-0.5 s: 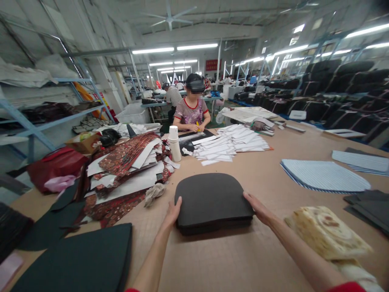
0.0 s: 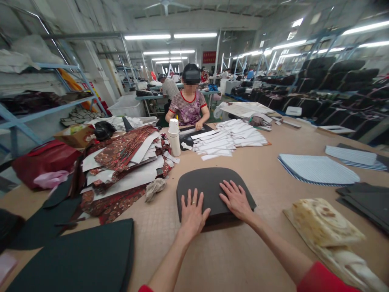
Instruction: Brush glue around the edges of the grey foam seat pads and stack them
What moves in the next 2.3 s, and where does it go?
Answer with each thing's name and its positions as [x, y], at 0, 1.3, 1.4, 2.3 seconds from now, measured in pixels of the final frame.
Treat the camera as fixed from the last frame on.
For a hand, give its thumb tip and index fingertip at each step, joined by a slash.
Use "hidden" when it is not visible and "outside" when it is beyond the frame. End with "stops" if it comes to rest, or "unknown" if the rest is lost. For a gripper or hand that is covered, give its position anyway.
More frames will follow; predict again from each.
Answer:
stack of grey foam pads: [214, 203] [224, 243] stops
grey foam seat pad: [214, 191] [222, 219] stops
dark green seat pad: [76, 260] outside outside outside
left hand: [209, 208]/[204, 193] outside outside outside

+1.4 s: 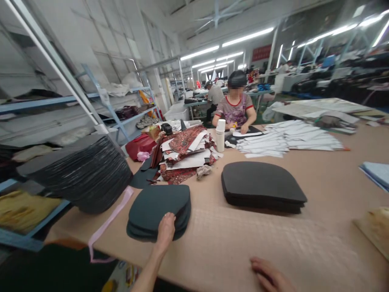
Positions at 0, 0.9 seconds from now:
dark green seat pad: [159, 207] [226, 235]
left hand: [174, 218]/[176, 222] [273, 277]/[274, 269]
right hand: [257, 276]/[252, 267] [271, 244]/[264, 241]

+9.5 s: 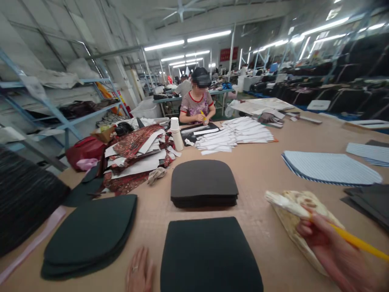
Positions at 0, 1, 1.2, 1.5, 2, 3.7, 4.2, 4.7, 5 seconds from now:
yellow-handled glue brush: [325, 225] [184, 171] [182, 171] [179, 170] [176, 168] [223, 146] [233, 150] [241, 153] [241, 161]
left hand: [147, 264]/[148, 250] [200, 198]/[204, 190] [200, 197]/[201, 184] [196, 196]/[200, 187] [199, 195]/[200, 189] unknown
right hand: [312, 215]/[304, 209] [176, 173]/[178, 175] unknown

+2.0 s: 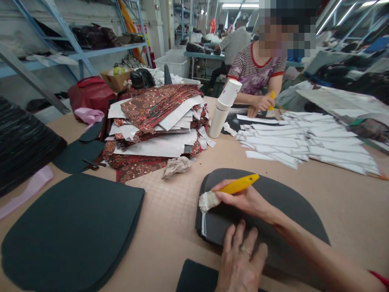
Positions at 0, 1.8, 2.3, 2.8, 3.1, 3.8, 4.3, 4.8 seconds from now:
yellow-handled glue brush: [230, 190] [349, 178] [373, 195] outside outside outside [229, 201] [226, 182]
right hand: [216, 195]/[213, 194] [326, 172]/[316, 171] [353, 190]/[340, 187] [383, 204]/[363, 199] [381, 223]/[362, 217] outside/[384, 268] [217, 204]/[215, 203] [216, 185]/[216, 187]

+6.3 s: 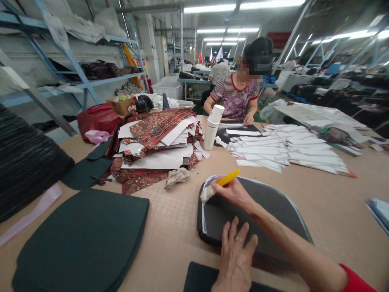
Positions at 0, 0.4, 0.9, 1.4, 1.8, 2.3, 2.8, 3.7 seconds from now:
yellow-handled glue brush: [221, 183] [274, 217] [260, 255] [377, 288] [371, 291] [333, 268] outside outside
left hand: [251, 253]/[258, 237] [175, 249]/[185, 232] [161, 264]/[164, 245] [184, 266]/[182, 244] [219, 235]/[229, 215] [220, 234]/[219, 213] [254, 248]/[262, 225] [253, 245]/[262, 231]
right hand: [211, 184]/[213, 185] [251, 208]/[248, 207] [240, 246]/[235, 245] [353, 275]/[344, 275] [349, 276]/[331, 271] [322, 264]/[312, 264] outside outside

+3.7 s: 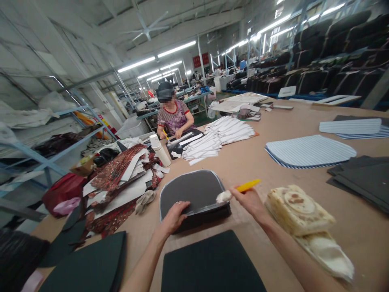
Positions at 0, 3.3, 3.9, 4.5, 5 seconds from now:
grey foam seat pad: [192, 194] [295, 223] [213, 268] [212, 276] [212, 276]
yellow-handled glue brush: [239, 190] outside outside [273, 289] [270, 284]
left hand: [184, 216]/[191, 204] [186, 252]/[185, 241] outside/[142, 286] outside/[153, 290] outside/[155, 286]
right hand: [228, 188]/[229, 193] outside outside outside/[254, 265] outside/[253, 266]

